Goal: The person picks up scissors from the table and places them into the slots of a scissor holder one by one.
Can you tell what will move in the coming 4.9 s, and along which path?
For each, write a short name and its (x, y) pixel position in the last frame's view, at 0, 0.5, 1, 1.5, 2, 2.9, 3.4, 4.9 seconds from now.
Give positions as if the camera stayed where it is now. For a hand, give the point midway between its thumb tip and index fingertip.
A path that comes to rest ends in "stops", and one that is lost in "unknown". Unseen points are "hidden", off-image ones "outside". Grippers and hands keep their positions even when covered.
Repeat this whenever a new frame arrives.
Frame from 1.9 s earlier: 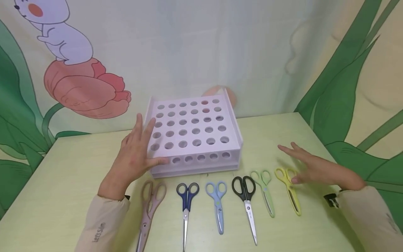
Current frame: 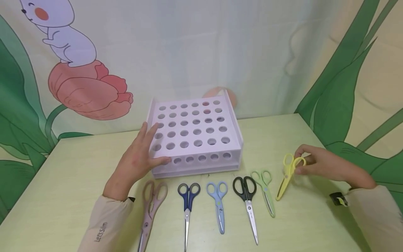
yellow scissors: (288, 174) (289, 161) (285, 155) (281, 146) (268, 132) (248, 118) (234, 125) (225, 138)
right hand: (288, 163) (288, 147) (283, 141) (281, 133) (272, 121) (257, 110) (240, 117) (229, 131)

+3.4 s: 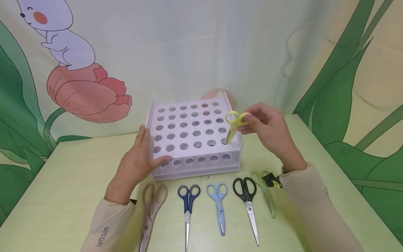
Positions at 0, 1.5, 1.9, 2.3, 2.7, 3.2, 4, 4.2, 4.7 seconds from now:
yellow scissors: (234, 126) (224, 140) stops
light green scissors: (266, 191) (266, 191) (266, 191) (266, 191) (266, 191) (266, 191) (267, 192) (270, 191) (272, 179)
right hand: (239, 118) (228, 132) (229, 129) (240, 125) (252, 138) (261, 163) (263, 178) (269, 179) (275, 167)

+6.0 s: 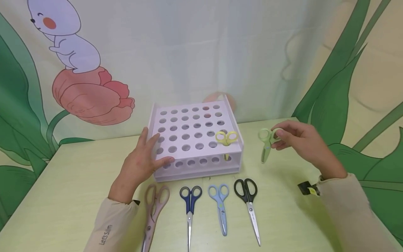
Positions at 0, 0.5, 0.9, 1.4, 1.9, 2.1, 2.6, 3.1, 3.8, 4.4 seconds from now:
light green scissors: (268, 145) (256, 136) (239, 133) (222, 132) (208, 130) (204, 133) (201, 138) (199, 142) stops
right hand: (268, 132) (259, 124) (244, 122) (227, 124) (214, 121) (210, 124) (204, 130) (200, 136) (202, 133) (226, 163)

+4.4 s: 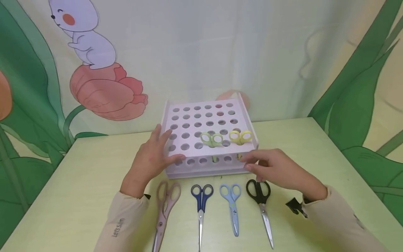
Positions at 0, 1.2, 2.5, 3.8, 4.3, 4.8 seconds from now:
black-handled scissors: (262, 205) (260, 205) (249, 176) (186, 138) (186, 145) (184, 144)
right hand: (240, 163) (257, 187) (253, 156) (190, 126) (189, 133) (198, 126)

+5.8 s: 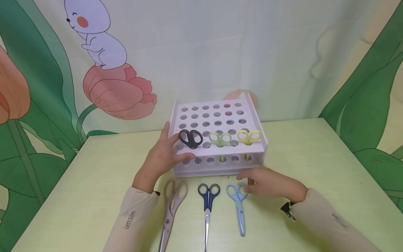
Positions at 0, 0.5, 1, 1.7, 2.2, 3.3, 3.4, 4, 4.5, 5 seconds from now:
light blue scissors: (239, 204) (240, 206) (241, 205) (251, 185) (270, 151) (255, 112) (253, 115) (248, 121) (247, 125) (245, 127)
right hand: (237, 180) (237, 190) (244, 190) (252, 167) (272, 136) (261, 104) (259, 105) (252, 113) (250, 118) (248, 121)

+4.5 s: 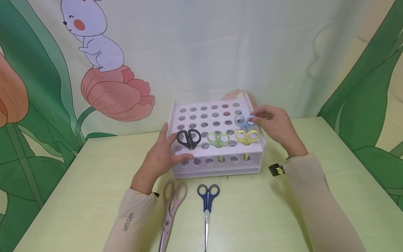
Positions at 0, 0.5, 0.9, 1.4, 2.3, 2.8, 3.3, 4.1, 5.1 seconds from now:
navy-handled scissors: (208, 211) (208, 211) (208, 211) (208, 211) (208, 211) (208, 211) (208, 211) (206, 215) (216, 205)
right hand: (248, 118) (247, 121) (248, 115) (242, 118) (218, 183) (217, 190) (217, 192) (219, 196) (222, 183)

